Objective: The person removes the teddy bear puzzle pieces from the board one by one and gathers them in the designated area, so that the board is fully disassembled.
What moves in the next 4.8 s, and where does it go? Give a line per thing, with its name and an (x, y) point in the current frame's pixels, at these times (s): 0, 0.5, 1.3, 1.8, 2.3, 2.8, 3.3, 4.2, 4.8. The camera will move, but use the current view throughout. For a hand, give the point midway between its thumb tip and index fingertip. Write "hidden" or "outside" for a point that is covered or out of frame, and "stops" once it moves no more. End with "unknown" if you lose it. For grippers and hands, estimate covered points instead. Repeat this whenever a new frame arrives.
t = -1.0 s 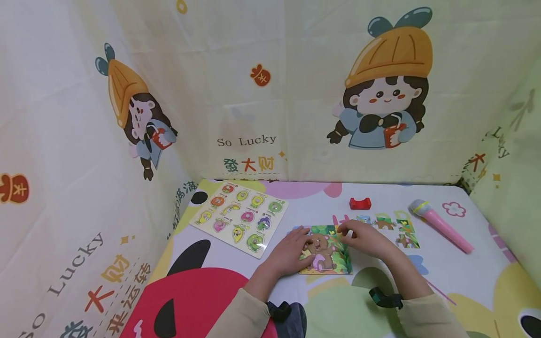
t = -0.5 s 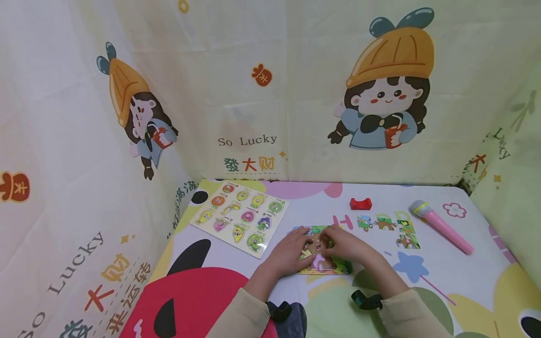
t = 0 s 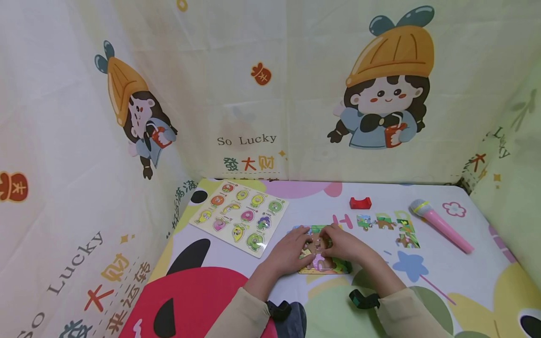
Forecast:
brown bear torso puzzle piece: (319, 248) (319, 247) (322, 247) (321, 246) (320, 246) (324, 244) (324, 241) (364, 235) (386, 239)
right hand: (321, 249) (321, 249) (324, 243) (323, 242) (323, 241) (328, 240) (328, 239) (371, 234) (392, 237)

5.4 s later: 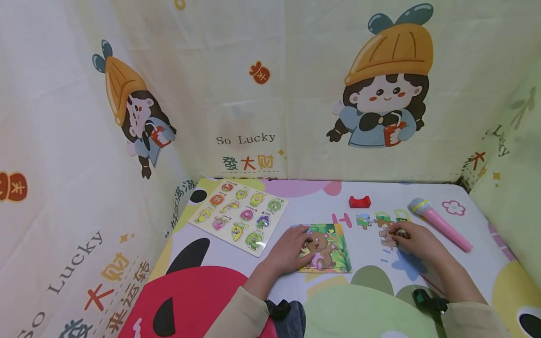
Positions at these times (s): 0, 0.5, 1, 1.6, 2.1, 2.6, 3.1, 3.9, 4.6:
green and brown bear arm puzzle piece: hidden hidden hidden (310, 245) (307, 246) (307, 245) (307, 244) (308, 242) (341, 232)
right hand: (393, 238) (393, 239) (375, 233) (321, 246) (310, 248) (310, 248) (311, 249) (314, 244) (345, 235)

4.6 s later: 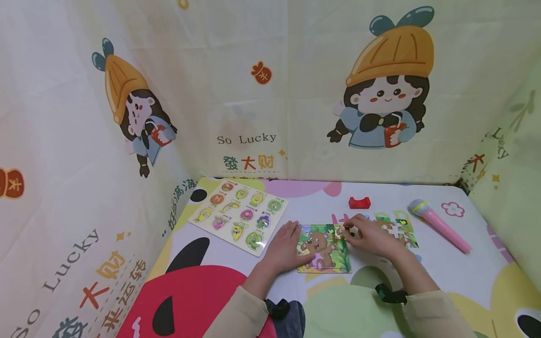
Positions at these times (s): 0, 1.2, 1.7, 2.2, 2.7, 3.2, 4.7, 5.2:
green and brown bear arm puzzle piece: (341, 232) (366, 235) stops
right hand: (345, 236) (369, 240) (369, 240) (347, 248) (335, 260) (335, 260) (339, 256) (341, 252)

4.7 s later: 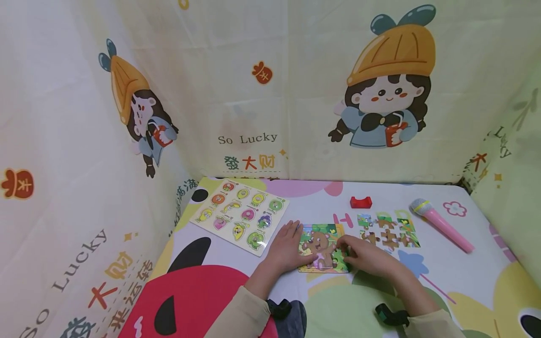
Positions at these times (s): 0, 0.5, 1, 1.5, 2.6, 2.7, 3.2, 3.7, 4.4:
green leafy corner puzzle piece: (339, 260) (340, 260) (345, 256) (380, 258) (418, 264) stops
right hand: (341, 255) (342, 252) (350, 251) (383, 252) (420, 258) (420, 257) (407, 248) (367, 243) (327, 253)

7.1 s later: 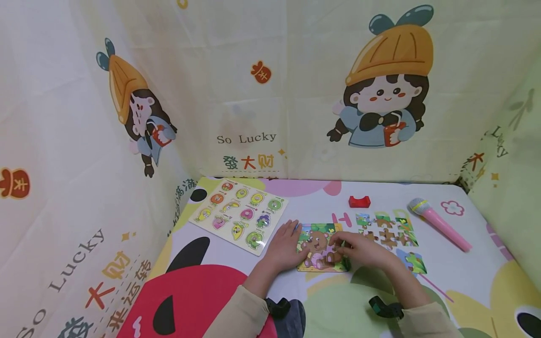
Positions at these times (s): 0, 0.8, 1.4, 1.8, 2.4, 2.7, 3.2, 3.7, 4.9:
pink and brown puzzle piece: (330, 255) (381, 254) (391, 258) stops
right hand: (335, 251) (384, 251) (396, 257) (395, 256) (387, 253) (368, 249) (334, 253) (311, 255) (306, 258)

